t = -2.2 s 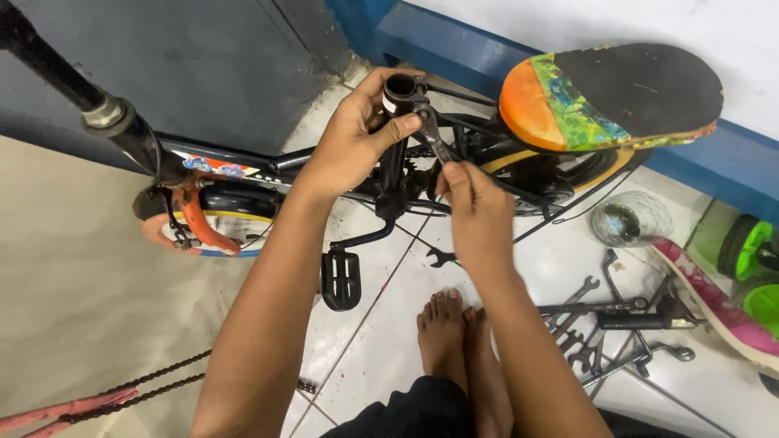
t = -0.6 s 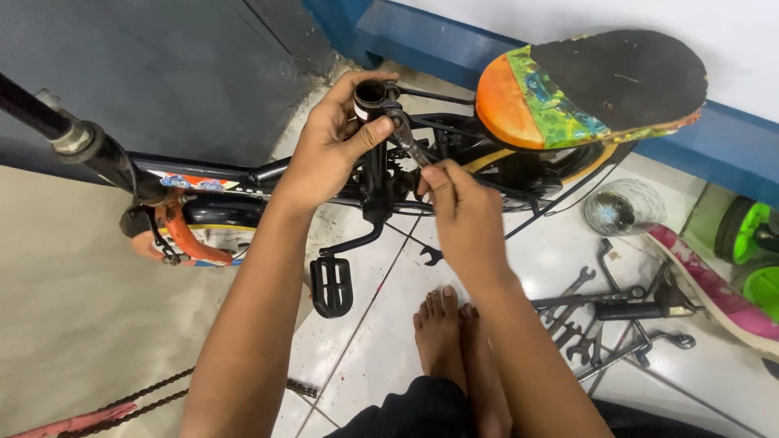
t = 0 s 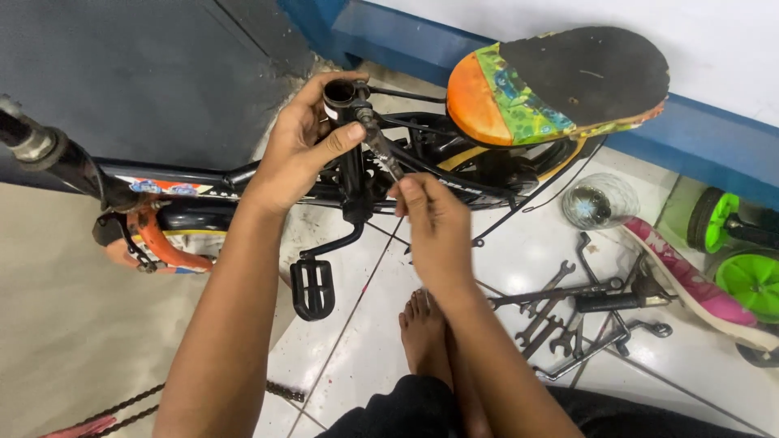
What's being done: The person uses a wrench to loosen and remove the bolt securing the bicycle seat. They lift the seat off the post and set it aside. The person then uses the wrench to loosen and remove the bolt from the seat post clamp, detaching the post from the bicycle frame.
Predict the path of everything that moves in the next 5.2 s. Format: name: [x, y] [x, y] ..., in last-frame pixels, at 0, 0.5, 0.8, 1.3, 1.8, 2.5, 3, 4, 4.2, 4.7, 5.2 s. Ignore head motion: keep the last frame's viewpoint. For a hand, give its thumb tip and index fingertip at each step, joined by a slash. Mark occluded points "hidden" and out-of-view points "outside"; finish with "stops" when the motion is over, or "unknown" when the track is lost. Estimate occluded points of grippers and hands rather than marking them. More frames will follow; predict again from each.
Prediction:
metal socket wrench: [386, 157] [365, 156] [373, 153] [389, 158] [411, 165] [424, 182] [410, 171] [369, 135] [371, 141] [383, 141] [364, 145]
left hand: [364, 125]/[365, 80] [366, 118]/[367, 83] [366, 112]/[364, 81] [361, 114]/[362, 79] [359, 114]/[370, 83] [370, 102]/[332, 53] [366, 105]/[366, 68] [353, 105]/[336, 70] [340, 97]/[335, 71] [325, 79]/[340, 74] [324, 84]/[347, 78]
right hand: [406, 185]/[389, 195] [375, 177]/[354, 192] [386, 174]/[369, 201] [411, 184]/[405, 217] [441, 214]/[439, 203] [411, 269]/[442, 230] [412, 228]/[451, 173] [377, 149]/[376, 157] [383, 159]/[394, 155] [400, 161]/[404, 157] [374, 162]/[363, 171]

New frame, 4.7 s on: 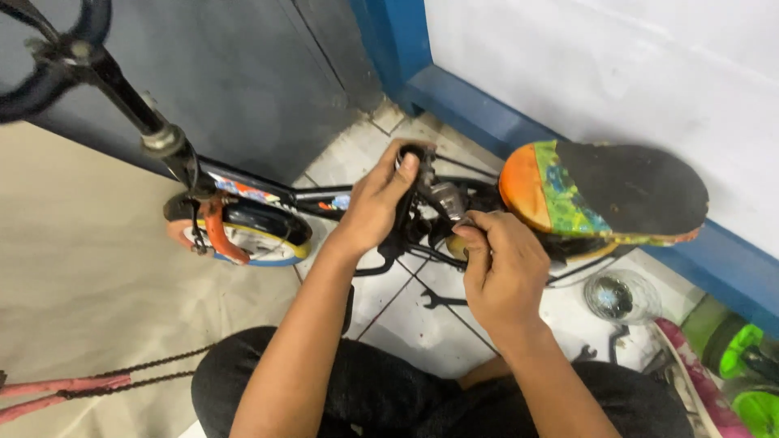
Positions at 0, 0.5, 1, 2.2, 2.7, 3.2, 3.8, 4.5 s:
metal socket wrench: [450, 203] [429, 198] [422, 209] [427, 206] [432, 195] [421, 214] [437, 191] [450, 194]
left hand: [422, 148]/[427, 139] [419, 150]/[432, 144] [430, 162]/[431, 146] [439, 161]/[440, 144] [445, 155]/[444, 139] [440, 155]/[439, 142] [438, 162]/[440, 138] [446, 161]/[448, 136]
right hand: [462, 224]/[463, 220] [434, 215]/[421, 220] [421, 217]/[411, 220] [424, 218]/[404, 234] [433, 205]/[418, 220] [429, 225]/[423, 232] [442, 203]/[427, 216] [453, 210]/[445, 219]

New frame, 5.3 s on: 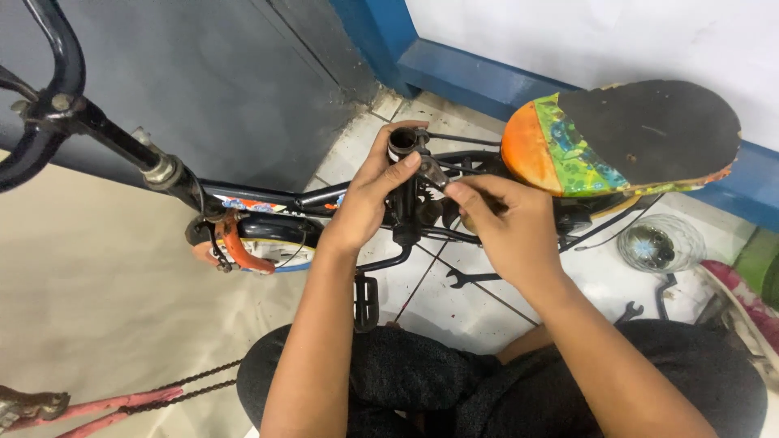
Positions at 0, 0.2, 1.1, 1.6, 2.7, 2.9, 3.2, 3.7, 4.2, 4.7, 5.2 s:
metal socket wrench: [438, 178] [441, 177] [433, 178] [426, 194] [421, 194] [427, 189] [437, 179] [428, 192] [434, 177] [431, 192] [430, 179]
right hand: [453, 183]/[452, 188] [453, 189]/[446, 196] [446, 185]/[454, 187] [429, 204]/[412, 220] [426, 198]/[404, 208] [432, 197]/[416, 208] [447, 189]/[452, 188] [430, 198]/[413, 208] [439, 188]/[441, 195] [441, 205]/[429, 225] [440, 189]/[428, 214]

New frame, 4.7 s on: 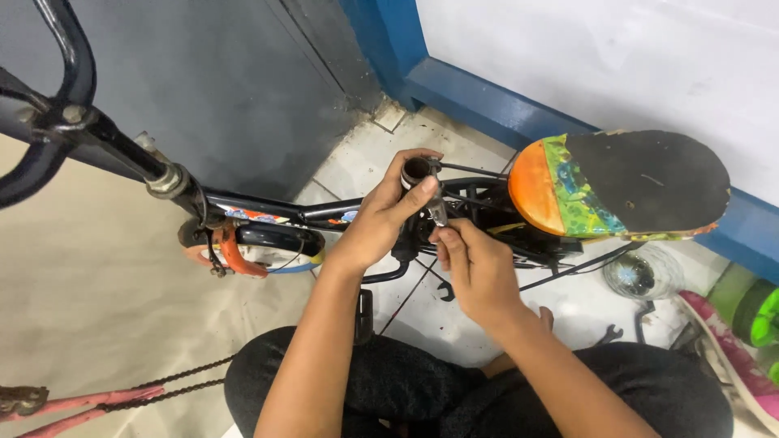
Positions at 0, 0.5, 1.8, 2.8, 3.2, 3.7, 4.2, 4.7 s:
metal socket wrench: [438, 213] [438, 201] [448, 202] [452, 203] [447, 205] [443, 205] [446, 211] [453, 210]
left hand: [434, 180]/[438, 158] [434, 175]/[437, 148] [442, 180]/[446, 153] [446, 181]/[449, 153] [443, 172]/[446, 149] [451, 176]/[449, 151] [445, 171]/[451, 152] [454, 184]/[451, 157]
right hand: [448, 228]/[434, 245] [448, 212]/[434, 234] [456, 211]/[464, 217] [463, 210]/[465, 215] [458, 219]/[447, 229] [451, 214]/[439, 226] [452, 225]/[451, 228] [462, 225]/[447, 237]

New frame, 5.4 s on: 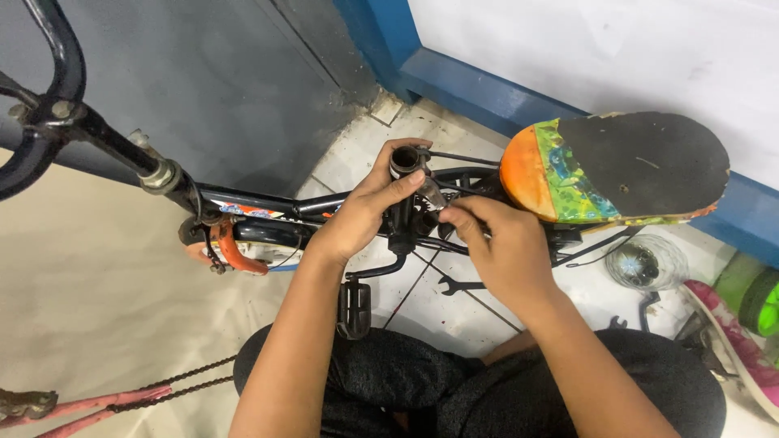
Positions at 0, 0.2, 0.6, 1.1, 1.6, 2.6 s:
left hand: [427, 175]/[429, 148] [420, 170]/[427, 145] [430, 179]/[431, 148] [427, 174]/[428, 144] [424, 168]/[430, 148] [429, 158]/[429, 137]
right hand: [444, 204]/[447, 212] [441, 211]/[435, 224] [431, 204]/[416, 219] [439, 200]/[443, 206] [431, 214]/[421, 221] [443, 196]/[427, 218]

